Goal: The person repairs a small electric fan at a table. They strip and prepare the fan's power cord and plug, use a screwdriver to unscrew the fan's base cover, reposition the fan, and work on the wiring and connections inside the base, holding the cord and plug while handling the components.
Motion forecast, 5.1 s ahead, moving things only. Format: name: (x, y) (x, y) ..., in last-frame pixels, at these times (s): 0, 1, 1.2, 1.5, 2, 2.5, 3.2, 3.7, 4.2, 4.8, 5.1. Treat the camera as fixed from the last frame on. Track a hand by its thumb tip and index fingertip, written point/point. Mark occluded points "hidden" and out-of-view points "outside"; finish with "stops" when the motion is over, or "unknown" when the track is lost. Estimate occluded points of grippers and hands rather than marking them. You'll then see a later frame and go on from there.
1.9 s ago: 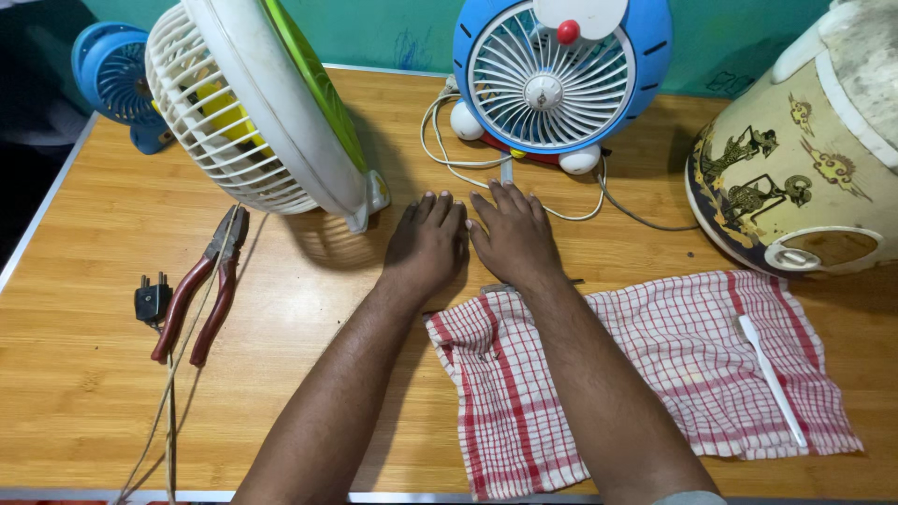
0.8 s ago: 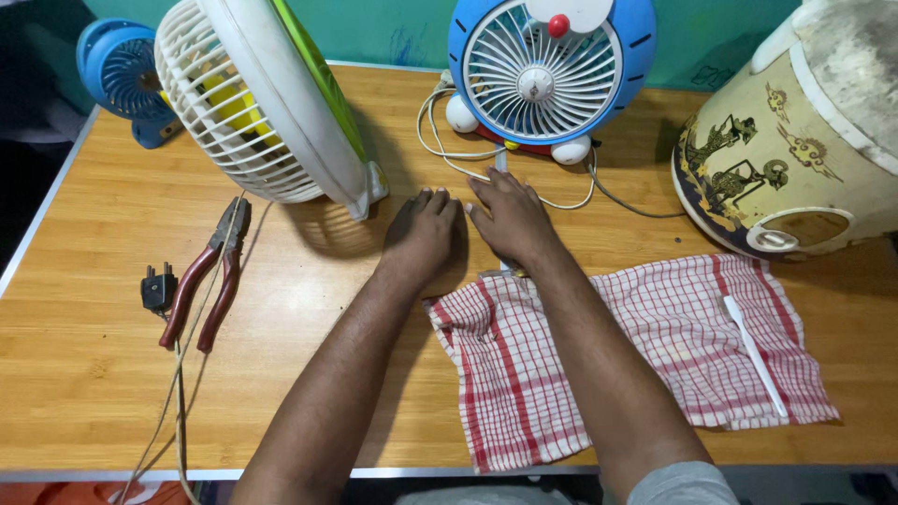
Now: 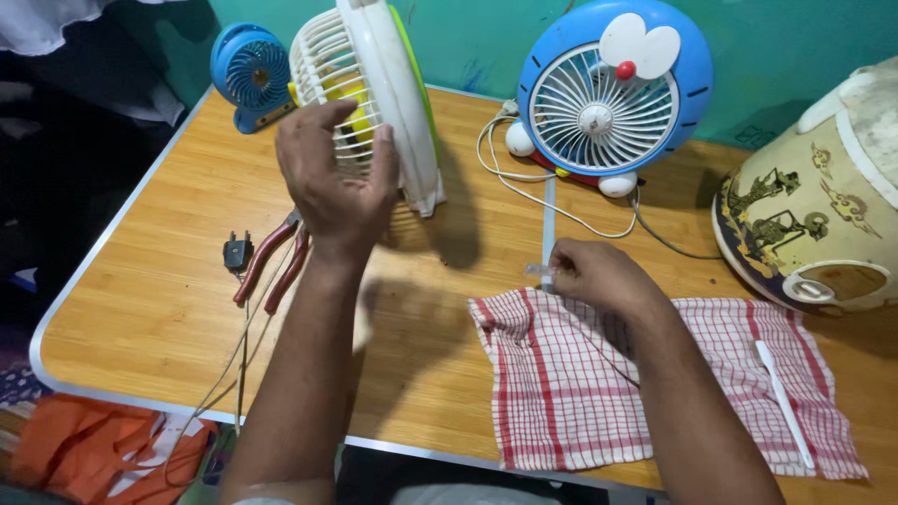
white and green desk fan: (370, 107) (381, 103) (399, 111) (423, 113) stops
clear and yellow screwdriver: (550, 271) (449, 143) (470, 150) (504, 154) (500, 210) (510, 219) (622, 222) (603, 230) (584, 239) stops
black two-pin plug with cord: (237, 254) (237, 254) (237, 254) (237, 254) (233, 245) (325, 226) (527, 230) (503, 243) stops
left hand: (382, 129)/(352, 107) (321, 143)/(331, 133) (328, 146)/(332, 138) (324, 163)/(308, 144) (232, 241)/(227, 249) (330, 213)/(330, 204) (520, 233)/(525, 211) (500, 220)/(515, 225) (496, 221)/(531, 227) (500, 225)/(522, 230) (499, 224)/(521, 240)
right hand: (558, 283)/(559, 269) (429, 168)/(451, 136) (455, 175)/(469, 148) (483, 173)/(498, 149) (491, 195)/(511, 176) (505, 214)/(497, 216) (635, 210)/(634, 214) (599, 248)/(612, 238) (586, 261)/(595, 249) (579, 265)/(592, 263) (572, 260)/(582, 255)

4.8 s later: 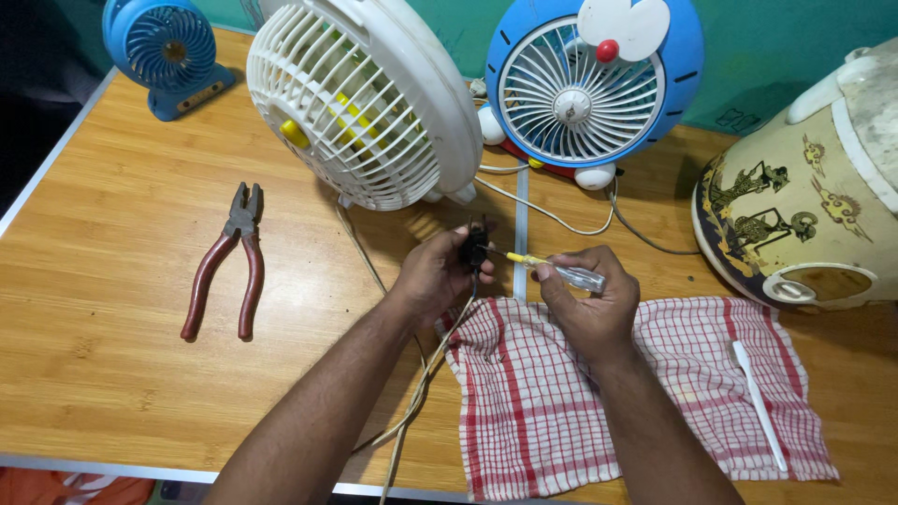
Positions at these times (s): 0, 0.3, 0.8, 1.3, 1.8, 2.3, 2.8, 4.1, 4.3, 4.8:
black two-pin plug with cord: (476, 247) (472, 248) (467, 250) (476, 253) (478, 258) (484, 259) (487, 262) (481, 257) stops
left hand: (460, 227)/(485, 231) (459, 225)/(484, 242) (461, 223)/(479, 253) (464, 228)/(486, 246) (468, 233)/(495, 247) (464, 238)/(497, 247) (466, 239)/(499, 242) stops
right hand: (546, 272)/(559, 269) (538, 268)/(549, 261) (551, 264)/(558, 248) (564, 286)/(584, 237) (570, 275)/(591, 244) (568, 271)/(584, 247) (560, 280)/(581, 253) (565, 265)/(575, 239) (558, 270)/(572, 248) (559, 271)/(574, 247)

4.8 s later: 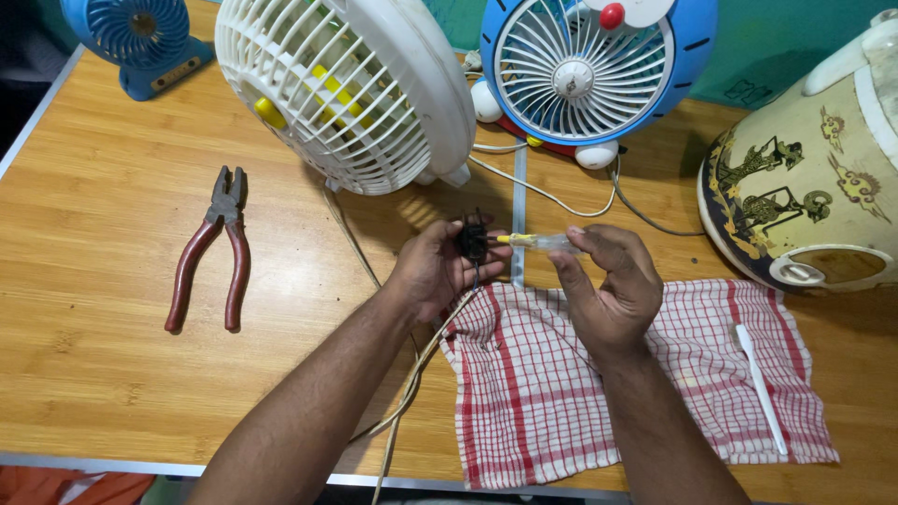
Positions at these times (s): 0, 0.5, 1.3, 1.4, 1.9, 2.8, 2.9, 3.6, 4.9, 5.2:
clear and yellow screwdriver: (533, 240) (533, 240) (535, 239) (541, 237) (542, 236) (542, 235) (540, 237) (546, 237) stops
right hand: (555, 256)/(572, 230) (557, 254)/(580, 225) (559, 252)/(578, 224) (567, 250)/(587, 220) (569, 250)/(588, 215) (567, 249)/(588, 209) (563, 249)/(582, 211) (566, 249)/(608, 197) (569, 245)/(585, 206) (577, 243)/(595, 205)

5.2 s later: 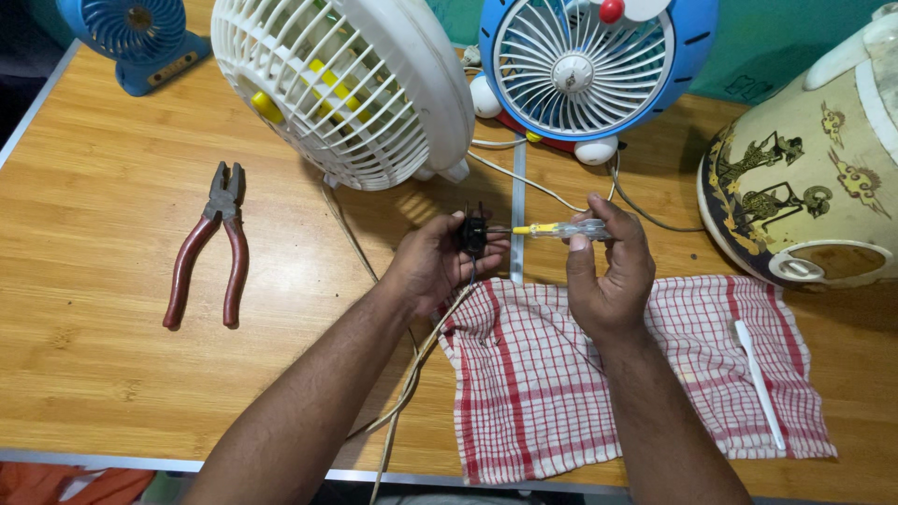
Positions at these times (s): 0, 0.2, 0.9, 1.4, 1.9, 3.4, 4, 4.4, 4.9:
clear and yellow screwdriver: (550, 229) (555, 225) (562, 220) (559, 257) (548, 267) stops
black two-pin plug with cord: (473, 233) (472, 232) (458, 225) (459, 225) (465, 231) (487, 242) (500, 239) (486, 236) (485, 229)
black plug cover: hidden hidden hidden hidden hidden hidden (507, 239) (519, 237) (542, 231)
left hand: (454, 212)/(488, 225) (453, 212)/(485, 225) (478, 231)/(476, 218) (478, 231)/(476, 216) (485, 240)/(486, 225) (471, 226)/(498, 214) (487, 230)/(509, 222) (467, 218)/(499, 216) (464, 212)/(499, 214)
right hand: (575, 238)/(593, 199) (584, 232)/(602, 197) (595, 219)/(611, 184) (574, 231)/(586, 205) (550, 236)/(565, 218) (495, 270)/(508, 224) (502, 268)/(512, 220) (514, 266)/(519, 219) (541, 250)/(541, 215)

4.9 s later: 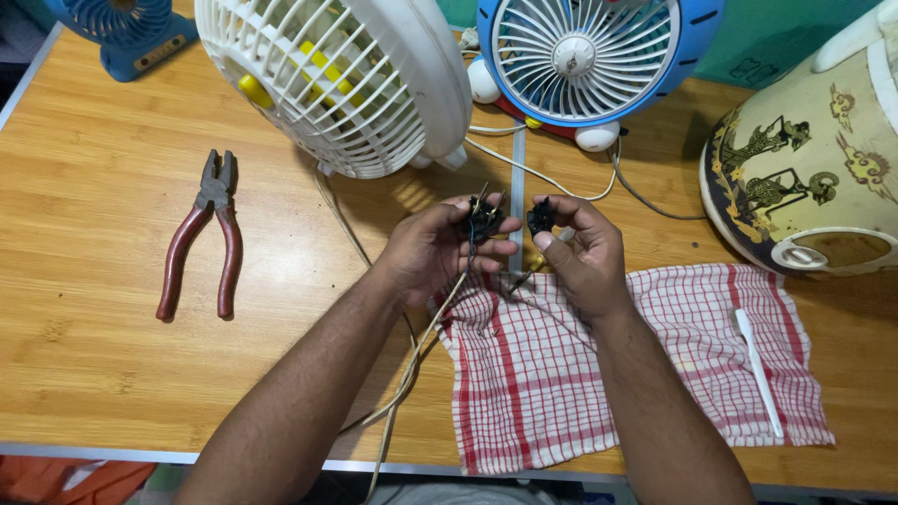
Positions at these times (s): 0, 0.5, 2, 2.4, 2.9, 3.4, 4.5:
black two-pin plug with cord: (483, 217) (486, 223) (519, 249) (517, 247) (514, 236) (510, 240) (513, 246)
left hand: (461, 200)/(497, 201) (464, 202)/(503, 206) (493, 238)/(530, 241) (508, 238)/(530, 247) (503, 234)/(527, 226) (495, 239)/(525, 226) (504, 240)/(523, 244)
right hand: (540, 238)/(540, 203) (520, 249)/(539, 212) (535, 226)/(533, 227) (531, 226)/(528, 227) (538, 229)/(534, 228) (535, 226)/(534, 228) (522, 237)/(523, 225)

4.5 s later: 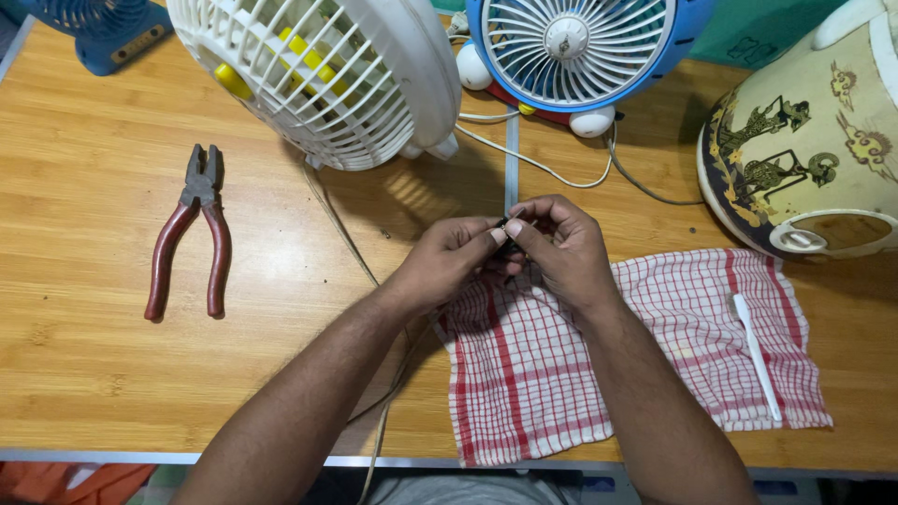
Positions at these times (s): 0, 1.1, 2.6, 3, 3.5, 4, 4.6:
black two-pin plug with cord: (508, 236) (493, 219) stops
black plug cover: hidden (530, 217) (530, 218) (538, 191) (509, 211) (500, 221) (527, 206)
left hand: (498, 230)/(518, 234) (478, 211)/(506, 201) (481, 219)/(499, 203) (476, 216)/(491, 199) (479, 218)/(496, 201) stops
right hand: (516, 226)/(517, 214) (522, 239)/(526, 203) (524, 238)/(529, 201) (530, 216)/(547, 183) (505, 239)/(522, 208) (492, 250)/(508, 220) (536, 231)/(540, 200)

